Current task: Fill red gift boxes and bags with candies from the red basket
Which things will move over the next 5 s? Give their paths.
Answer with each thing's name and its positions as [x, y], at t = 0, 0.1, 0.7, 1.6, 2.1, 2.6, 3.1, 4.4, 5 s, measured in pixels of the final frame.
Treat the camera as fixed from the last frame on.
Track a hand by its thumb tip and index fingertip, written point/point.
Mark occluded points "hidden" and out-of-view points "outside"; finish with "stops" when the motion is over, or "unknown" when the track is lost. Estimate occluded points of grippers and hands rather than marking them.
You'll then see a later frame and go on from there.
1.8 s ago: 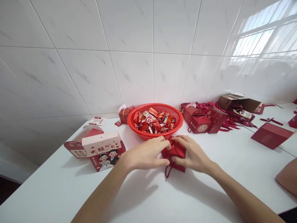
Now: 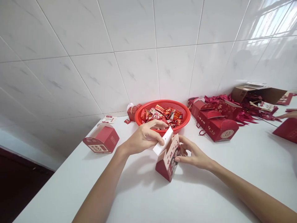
handful of wrapped candies: hidden hidden hidden hidden hidden hidden [166, 113] [167, 111] [173, 109]
left hand: [162, 140]/[165, 148] [162, 139]/[165, 147] [158, 137]/[163, 139] [161, 134]/[166, 125] [158, 133]/[164, 131] [159, 119]/[160, 115] [158, 120]/[162, 113] [167, 117]/[167, 115] [151, 113]/[153, 111]
right hand: [174, 159]/[171, 140] [174, 157]/[171, 143] [175, 149]/[173, 149] [178, 115]/[177, 117] [170, 133]/[165, 130] [164, 123]/[166, 119] [165, 114]/[170, 114] [166, 112]/[169, 112] [169, 107]/[175, 108]

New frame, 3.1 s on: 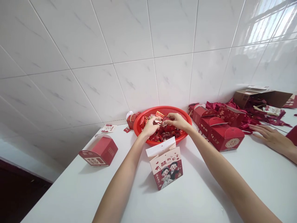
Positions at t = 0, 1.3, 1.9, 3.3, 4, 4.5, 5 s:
handful of wrapped candies: [166, 120] [166, 119] [173, 116] [170, 114] [166, 113] [163, 118] [166, 118]
left hand: [158, 128]/[162, 120] [167, 124]/[167, 123] [151, 120]/[153, 118] [166, 122]/[166, 119] [159, 112]/[157, 110] [160, 111]/[156, 109] [165, 115]/[168, 121]
right hand: [165, 121]/[170, 121] [165, 120]/[168, 120] [169, 115]/[175, 115] [168, 110]/[171, 114] [170, 112]/[172, 113] [165, 125]/[166, 124] [164, 118]/[165, 122]

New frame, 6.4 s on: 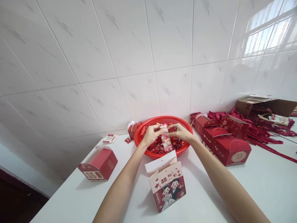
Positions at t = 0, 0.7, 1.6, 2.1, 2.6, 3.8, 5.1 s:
handful of wrapped candies: [166, 136] [167, 127] [169, 124] [169, 126] [169, 126] [173, 121] [171, 120]
left hand: [167, 129]/[166, 130] [172, 138]/[170, 137] [167, 131]/[165, 137] [165, 130]/[164, 131] [167, 131]/[166, 128] [157, 126]/[160, 120] [149, 132]/[153, 129]
right hand: [164, 135]/[168, 134] [167, 126]/[169, 127] [167, 127]/[169, 129] [175, 120]/[167, 121] [169, 121]/[163, 120] [167, 122]/[168, 125] [169, 120]/[171, 128]

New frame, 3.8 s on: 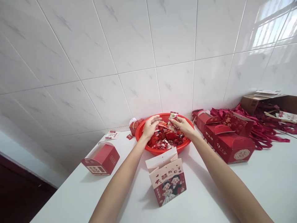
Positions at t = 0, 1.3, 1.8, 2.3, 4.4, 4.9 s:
handful of wrapped candies: [174, 118] [172, 116] [171, 117] [165, 119] [174, 130] [163, 148]
left hand: [158, 123]/[161, 117] [150, 129]/[154, 126] [152, 131]/[156, 132] [157, 128]/[154, 123] unknown
right hand: [168, 119]/[169, 122] [170, 117]/[172, 125] [169, 118]/[172, 125] [167, 117]/[169, 125] [172, 139]/[172, 132] [164, 148]/[175, 147]

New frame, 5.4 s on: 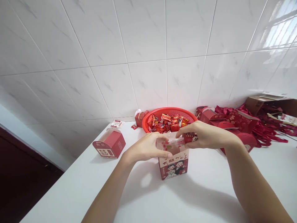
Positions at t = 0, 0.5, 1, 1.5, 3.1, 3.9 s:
gift bag with cartoon wedding couple: [174, 162] [173, 163] [174, 162] [174, 163] [174, 157] [173, 156]
left hand: [174, 156]/[173, 142] [174, 157]/[172, 142] [173, 156]/[176, 143] [173, 155]/[175, 142] [162, 146]/[169, 147] [168, 145]/[169, 149]
right hand: [186, 144]/[179, 142] [181, 144]/[181, 148] [176, 143]/[170, 147] [176, 141]/[174, 148] [179, 133]/[182, 139] [184, 143]/[186, 142]

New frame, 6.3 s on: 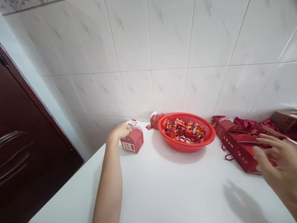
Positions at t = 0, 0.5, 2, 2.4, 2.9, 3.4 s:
red gift box with cream label: [132, 140] [144, 149] [181, 170] [181, 167] [183, 168] [180, 166]
left hand: [130, 135]/[133, 134] [136, 143]/[143, 145] [170, 160]/[170, 152] [175, 155]/[170, 152] [172, 168]/[170, 151] [174, 138]/[171, 138]

